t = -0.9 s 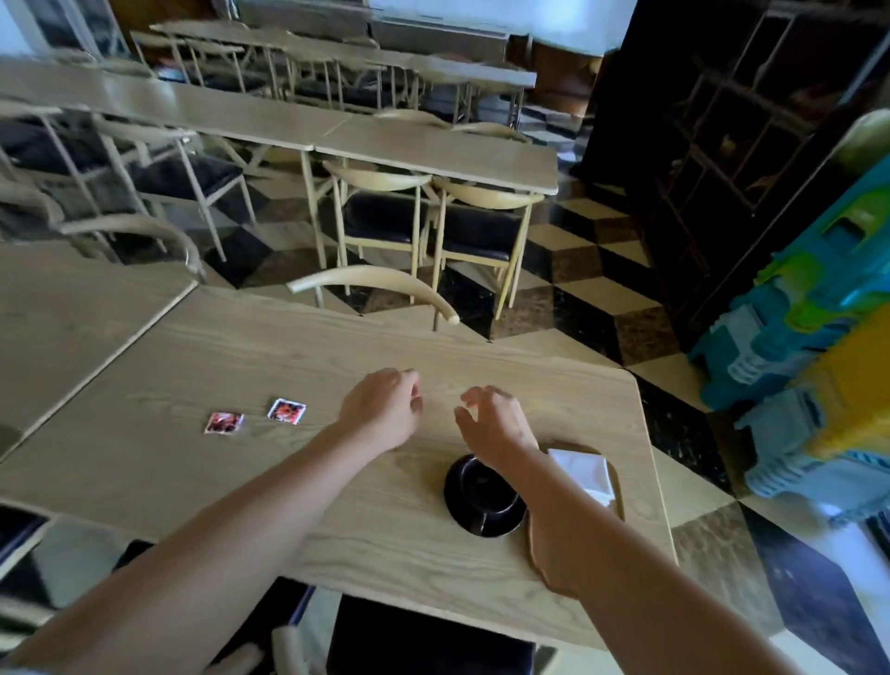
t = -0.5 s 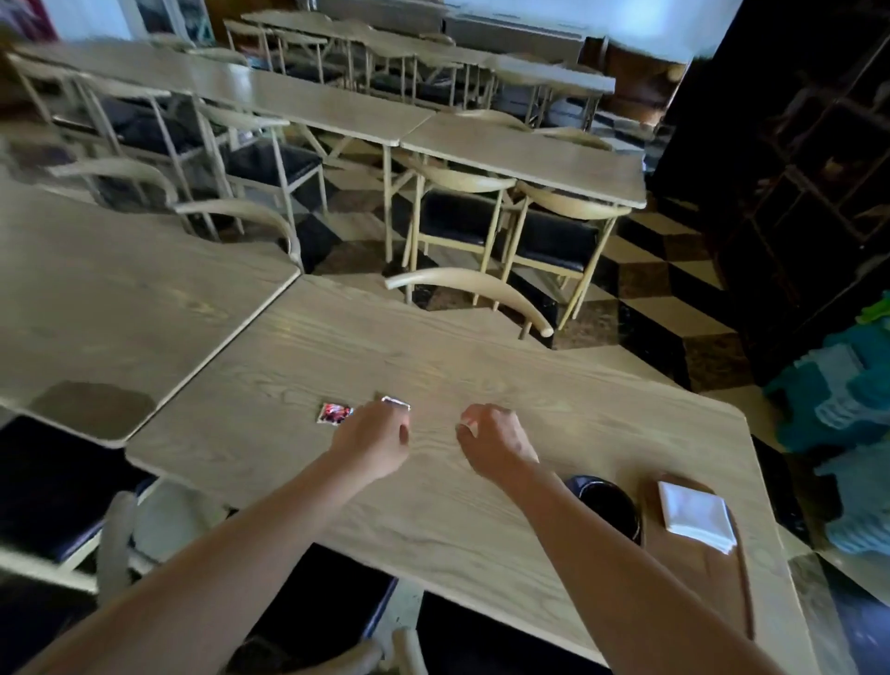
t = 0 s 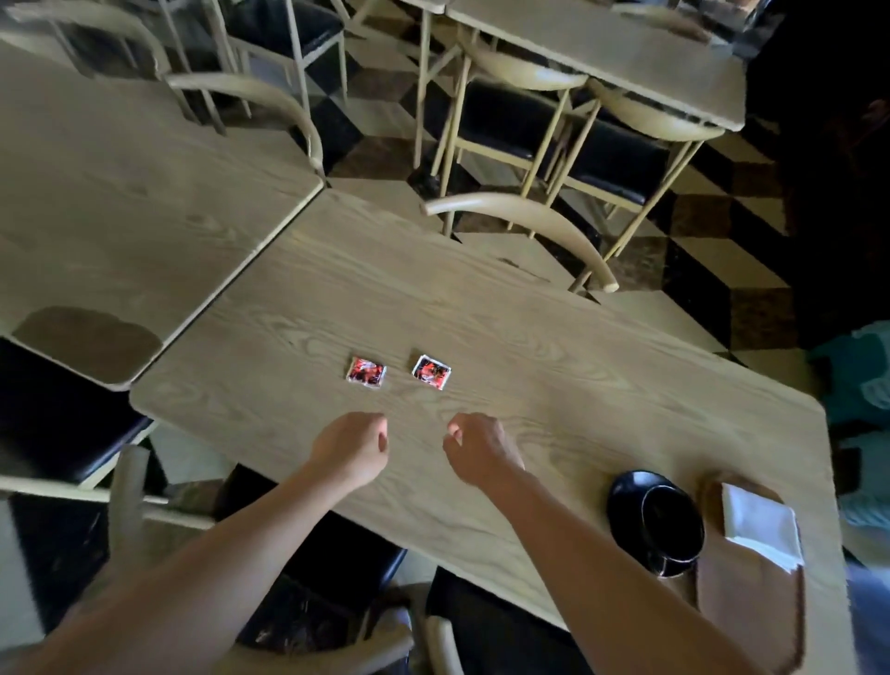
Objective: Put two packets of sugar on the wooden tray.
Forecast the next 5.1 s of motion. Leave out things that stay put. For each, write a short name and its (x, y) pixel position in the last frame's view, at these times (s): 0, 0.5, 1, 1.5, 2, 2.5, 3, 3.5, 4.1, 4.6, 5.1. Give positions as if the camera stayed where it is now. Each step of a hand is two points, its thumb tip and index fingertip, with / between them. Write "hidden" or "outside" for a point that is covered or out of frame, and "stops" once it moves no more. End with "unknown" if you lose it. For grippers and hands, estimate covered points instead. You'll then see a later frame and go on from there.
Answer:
red and black sugar packet: (366, 372) (366, 372) (372, 389) (413, 456) (565, 539) (668, 608) (689, 635) (718, 656) (749, 605) (743, 600) (739, 600)
red and black sugar packet: (431, 372) (431, 372) (429, 398) (459, 450) (612, 545) (696, 610) (698, 614) (745, 674) (784, 623) (770, 616) (762, 615)
left hand: (378, 435)/(381, 439) (364, 392)/(374, 366) (377, 396)/(363, 387) (415, 457)/(413, 453) (558, 562)/(566, 548) (669, 607)/(674, 599) (698, 632)/(700, 626) (720, 648)/(736, 646) (748, 595)/(744, 592) (724, 609)/(737, 574) (730, 616)/(734, 578)
right hand: (450, 434)/(446, 431) (434, 390)/(435, 369) (426, 401)/(439, 385) (451, 447)/(453, 449) (621, 540)/(622, 542) (704, 605)/(715, 606) (695, 610)/(697, 592) (752, 665)/(743, 655) (809, 622)/(795, 614) (794, 635)/(780, 602) (778, 640)/(764, 600)

